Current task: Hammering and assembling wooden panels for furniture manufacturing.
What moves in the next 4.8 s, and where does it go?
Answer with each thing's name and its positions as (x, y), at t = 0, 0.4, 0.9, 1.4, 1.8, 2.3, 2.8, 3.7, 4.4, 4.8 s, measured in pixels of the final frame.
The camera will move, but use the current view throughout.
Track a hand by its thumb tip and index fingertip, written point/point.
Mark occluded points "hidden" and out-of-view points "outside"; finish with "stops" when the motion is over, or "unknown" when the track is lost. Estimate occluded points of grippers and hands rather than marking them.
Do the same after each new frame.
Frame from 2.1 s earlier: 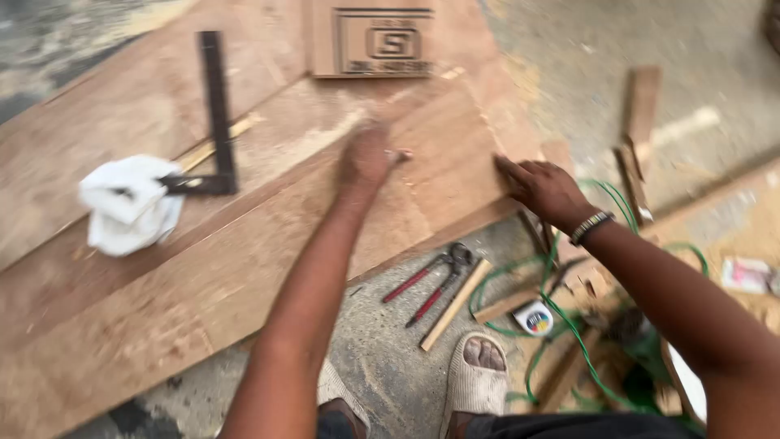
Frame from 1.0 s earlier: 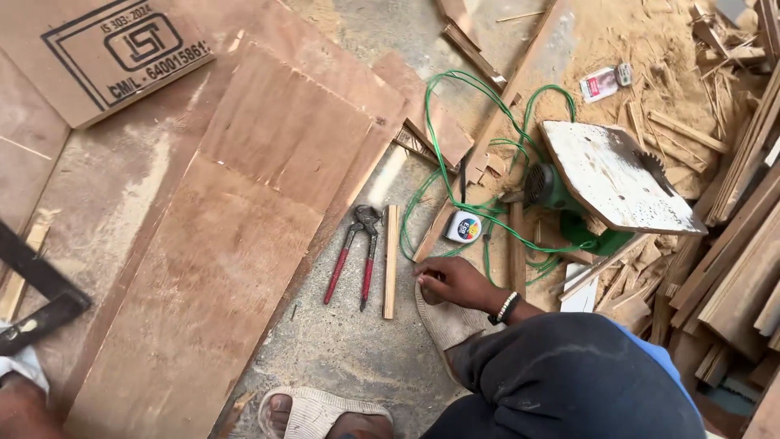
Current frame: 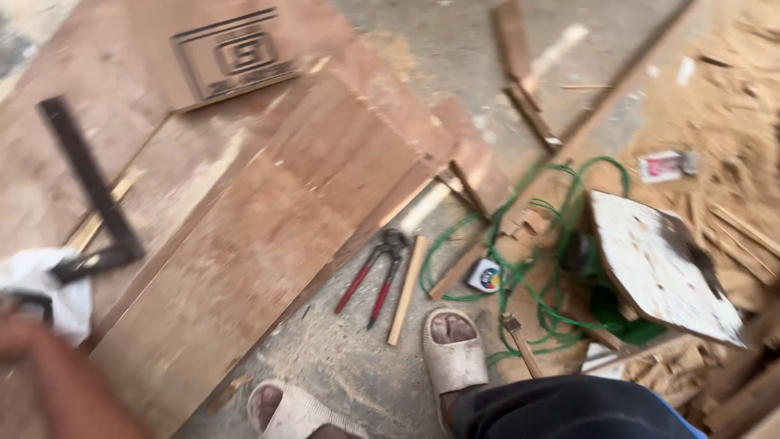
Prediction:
wooden-handled hammer: (524, 348) (447, 290) (434, 286) (430, 291) (410, 282) (419, 292) (410, 286) (389, 251) (389, 256) (383, 261)
left hand: outside (124, 199)/(115, 186) outside outside outside (125, 231)/(130, 229) (153, 232)/(139, 221) (330, 214)/(326, 208) stops
right hand: (515, 397)/(520, 378) (465, 327)/(464, 315) (463, 313)/(457, 300) (462, 319)/(455, 303) (438, 313)/(438, 303) (444, 322)/(443, 307) (434, 314)/(431, 293) (420, 294)/(418, 267) stops

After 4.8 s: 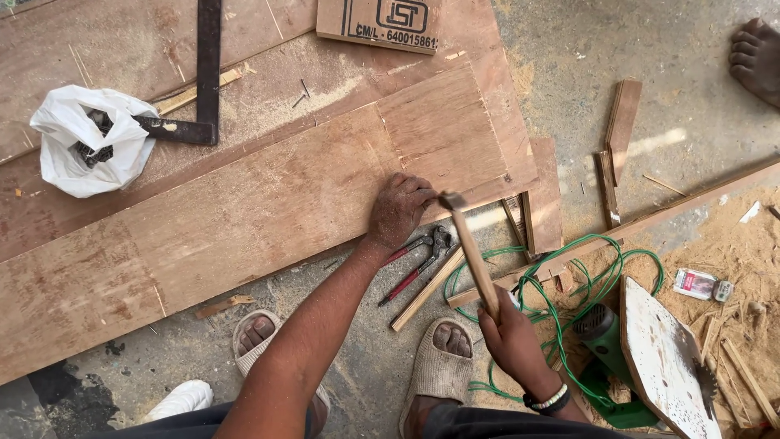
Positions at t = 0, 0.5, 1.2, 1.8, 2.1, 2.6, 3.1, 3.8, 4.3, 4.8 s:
wooden-handled hammer: (475, 262) (486, 252) (535, 118) (528, 139) (525, 148) (520, 162) (526, 154) (614, 222) (571, 246) (493, 278)
long plywood plank: (250, 222) (250, 222) (250, 222) (250, 222) (250, 222) (250, 222) (199, 292) (378, 181) (403, 173) (419, 196)
left hand: (433, 201)/(433, 194) (431, 200)/(430, 192) (438, 224)/(411, 158) (437, 240)/(432, 195) (444, 279)/(437, 221) (370, 296)/(334, 244) (418, 188)/(398, 145) (465, 148)/(436, 105) (473, 157)/(451, 110) (485, 152)/(461, 104)
right hand: (482, 311)/(487, 288) (483, 303)/(488, 283) (523, 148)/(526, 142) unknown

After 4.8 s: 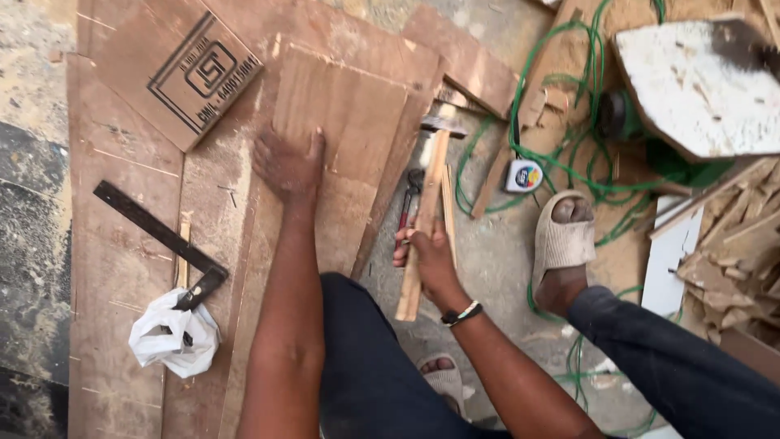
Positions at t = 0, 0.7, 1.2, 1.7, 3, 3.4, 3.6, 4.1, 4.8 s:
wooden-handled hammer: (427, 213) (385, 269) (391, 281) (423, 239) (455, 258) (440, 246) (412, 222) (440, 253) (472, 151)
long plywood plank: (317, 219) (303, 273) stops
right hand: (412, 230)/(413, 220) (374, 283)/(374, 269) (380, 291)/(378, 280) (426, 281)/(431, 269) (415, 280)/(417, 272) (418, 279)/(418, 276) (415, 264)/(416, 261) (421, 291)/(420, 284) (463, 167)/(469, 167)

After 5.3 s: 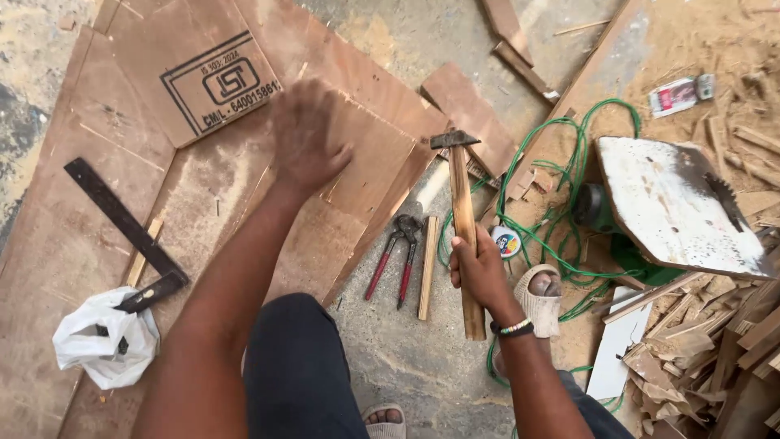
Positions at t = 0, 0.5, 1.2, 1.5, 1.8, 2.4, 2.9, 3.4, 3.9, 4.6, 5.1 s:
wooden-handled hammer: (464, 226) (420, 273) (419, 269) (402, 264) (452, 307) (466, 286) (394, 255) (474, 296) (413, 251) (417, 275) (450, 264)
left hand: (350, 143)/(322, 88) (405, 122)/(384, 118) (406, 119)/(386, 116) (403, 120)/(386, 118) (402, 121)/(385, 117) (400, 123)/(383, 120) (400, 121)/(386, 119) (395, 118)/(383, 119) (396, 115)/(385, 114) (327, 148)/(304, 118) (298, 158)/(260, 136)
right hand: (455, 238)/(454, 231) (402, 293)/(405, 286) (402, 289)/(401, 286) (396, 290)/(396, 288) (402, 291)/(405, 288) (410, 293)/(409, 288) (397, 282)/(397, 279) (412, 291)/(413, 288) (413, 277)/(415, 275) (408, 298)/(412, 286) (403, 298)/(409, 309)

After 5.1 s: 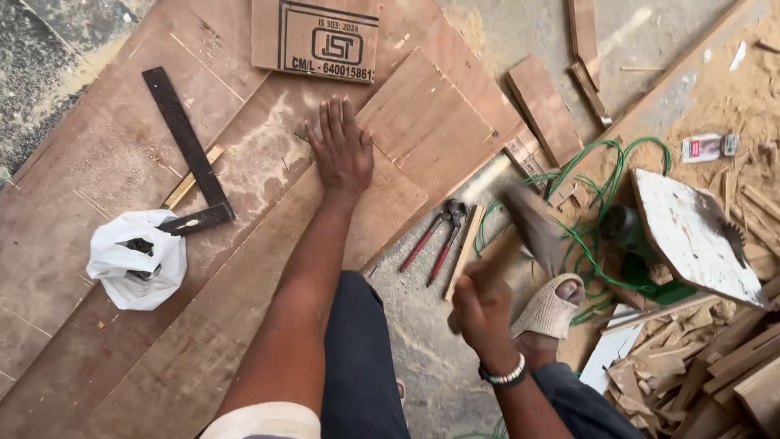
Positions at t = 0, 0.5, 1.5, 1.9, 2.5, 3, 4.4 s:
wooden-handled hammer: (502, 259) (509, 280) (505, 255) (463, 216) (528, 191) (521, 214) (521, 214)
long plywood plank: (286, 250) (286, 250) (286, 250) (286, 250) (286, 250) (257, 294) (271, 292)
left hand: (369, 127)/(340, 96) (373, 126)/(346, 91) (403, 220)/(352, 154) (405, 217)/(348, 151) (405, 208)/(342, 151) (347, 149)/(308, 141) (342, 151)/(310, 144)
right hand: (456, 282)/(456, 295) (511, 320)/(522, 311) (524, 289)/(522, 259) (473, 245)/(480, 222) (527, 196)/(548, 161) (456, 95)/(465, 88) (411, 80)/(424, 35)

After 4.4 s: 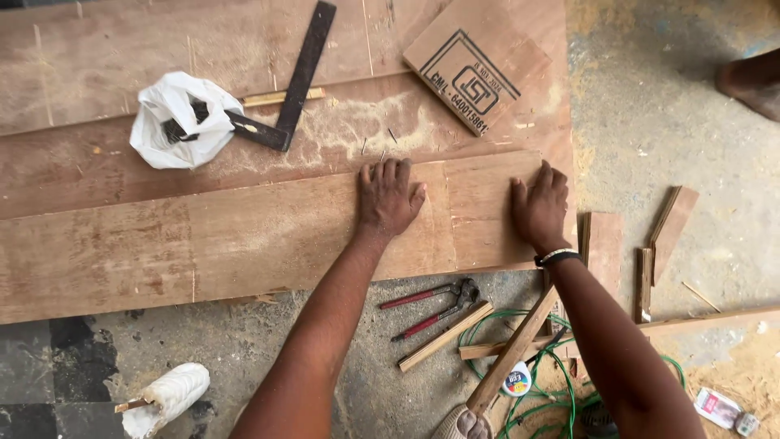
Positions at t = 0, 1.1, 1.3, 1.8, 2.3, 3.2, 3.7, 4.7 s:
wooden-handled hammer: (514, 350) (519, 354) (521, 354) (627, 335) (554, 248) (502, 235) (492, 248) (633, 306)
long plywood plank: (274, 235) (288, 242) (288, 242) (288, 242) (288, 242) (288, 242) (288, 242) (311, 243)
left hand: (424, 183)/(405, 159) (442, 158)/(443, 159) (459, 163)/(456, 158) (461, 166)/(457, 159) (462, 169)/(458, 163) (463, 168)/(459, 164) (460, 167)/(456, 163) (474, 183)/(450, 154)
right hand: (514, 181)/(548, 161) (510, 337)/(523, 346) (520, 336)/(524, 349) (608, 335)/(605, 316) (524, 301)/(529, 269) (486, 281)/(510, 248) (481, 288)/(499, 255) (595, 326)/(632, 316)

